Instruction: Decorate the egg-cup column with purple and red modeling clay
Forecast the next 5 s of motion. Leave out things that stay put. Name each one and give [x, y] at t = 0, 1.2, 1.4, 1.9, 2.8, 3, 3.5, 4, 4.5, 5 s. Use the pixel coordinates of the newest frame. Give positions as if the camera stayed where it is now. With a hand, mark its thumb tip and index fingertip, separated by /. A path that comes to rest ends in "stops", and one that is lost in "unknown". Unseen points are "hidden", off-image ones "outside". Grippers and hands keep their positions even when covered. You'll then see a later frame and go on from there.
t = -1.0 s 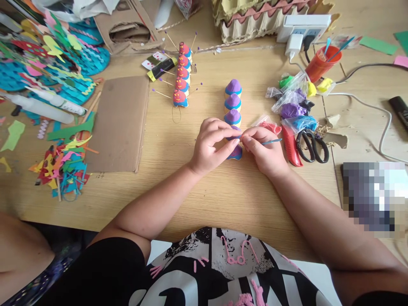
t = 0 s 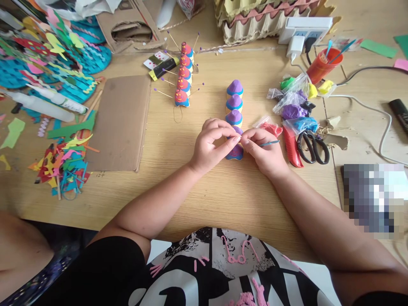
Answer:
thin blue sculpting tool: [268, 143] [267, 145] [267, 143] [266, 143] [267, 138] [268, 139] [268, 138] [263, 137] stops
left hand: [241, 135]/[238, 139] [236, 132]/[237, 133] [234, 129]/[235, 130] [219, 127]/[221, 124] [222, 136]/[222, 136] [221, 137]/[222, 137] [224, 131]/[225, 135] [238, 132]/[234, 136] [238, 132]/[236, 134] [229, 127]/[230, 127]
right hand: [240, 139]/[242, 144] [242, 134]/[238, 141] [242, 132]/[239, 140] [242, 131]/[241, 138] [245, 128]/[243, 134] [245, 129]/[243, 134] [245, 127]/[243, 133] [244, 128]/[238, 130] stops

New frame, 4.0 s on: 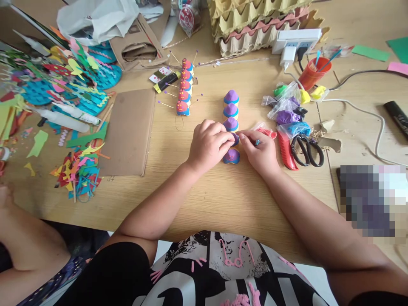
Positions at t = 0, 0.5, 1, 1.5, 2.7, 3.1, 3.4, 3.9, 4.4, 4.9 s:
left hand: [233, 138]/[231, 142] [234, 138]/[232, 140] [225, 133]/[226, 133] [231, 139]/[233, 129] [229, 138]/[229, 133] [228, 137]/[233, 133] stops

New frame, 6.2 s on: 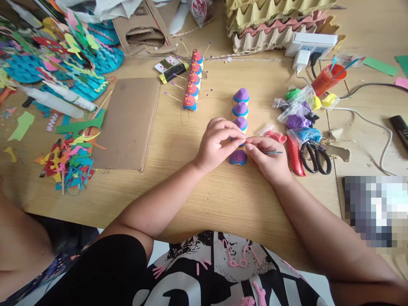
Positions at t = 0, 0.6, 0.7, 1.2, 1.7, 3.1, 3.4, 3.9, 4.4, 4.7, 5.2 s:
right hand: [245, 144]/[242, 143] [246, 143]/[243, 146] [247, 143]/[244, 148] [248, 143]/[244, 149] [250, 141]/[246, 149] [251, 142]/[247, 152] [252, 141]/[249, 153] [252, 143]/[249, 154] [252, 142]/[250, 153] [251, 142]/[248, 153] [252, 139]/[248, 148]

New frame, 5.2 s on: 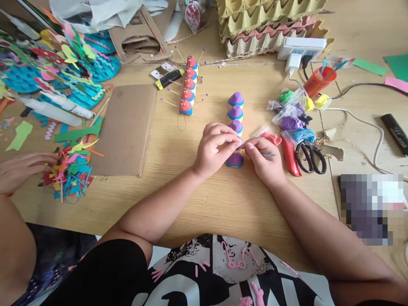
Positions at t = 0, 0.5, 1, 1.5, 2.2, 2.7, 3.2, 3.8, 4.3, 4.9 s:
thin blue sculpting tool: [268, 155] [283, 140] [275, 145] [274, 146] [276, 146] [273, 148] [275, 147] [279, 144] [277, 144] [276, 146]
left hand: [241, 141]/[240, 143] [241, 140]/[239, 141] [242, 144]/[244, 144] [244, 146]/[243, 145] [244, 146]/[244, 141] [244, 145]/[242, 145] [239, 141]/[241, 137] [230, 133]/[234, 132] [233, 134]/[235, 132] [242, 142]/[243, 141]
right hand: [246, 143]/[244, 151] [259, 131]/[254, 143] [244, 145]/[247, 149] [246, 144]/[246, 148] [246, 145]/[248, 148] [243, 148]/[245, 148] [249, 140]/[248, 153] [251, 138]/[249, 144] [249, 138]/[248, 144] [252, 136]/[249, 154]

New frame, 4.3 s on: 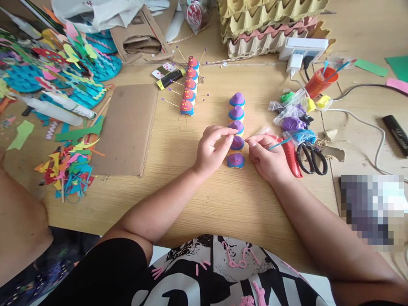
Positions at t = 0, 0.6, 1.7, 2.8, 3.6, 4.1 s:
thin blue sculpting tool: [278, 144] [277, 147] [280, 143] [273, 150] stops
left hand: [234, 135]/[236, 133] [243, 143]/[244, 141] [241, 141]/[242, 142] [243, 144]/[243, 146] stops
right hand: [250, 139]/[249, 145] [253, 137]/[250, 155] [251, 138]/[252, 146] [251, 142]/[245, 155] [247, 145]/[248, 151] [248, 144]/[244, 150]

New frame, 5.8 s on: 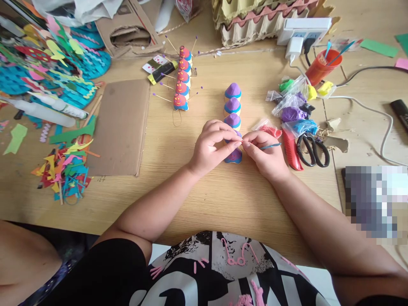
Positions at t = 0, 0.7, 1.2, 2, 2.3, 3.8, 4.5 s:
purple and blue egg-cup column: [233, 122] [233, 122] [233, 122] [233, 122] [232, 128] [234, 136] [234, 136]
left hand: [242, 141]/[240, 142] [240, 140]/[240, 140] [240, 139]/[238, 141] [227, 125]/[227, 127] [228, 125]/[226, 127] [232, 133]/[232, 133] [233, 132]/[229, 128]
right hand: [241, 141]/[242, 146] [241, 139]/[243, 144] [239, 140]/[240, 145] [248, 125]/[246, 131] [245, 129]/[241, 134] [249, 126]/[247, 132] [248, 126]/[248, 133]

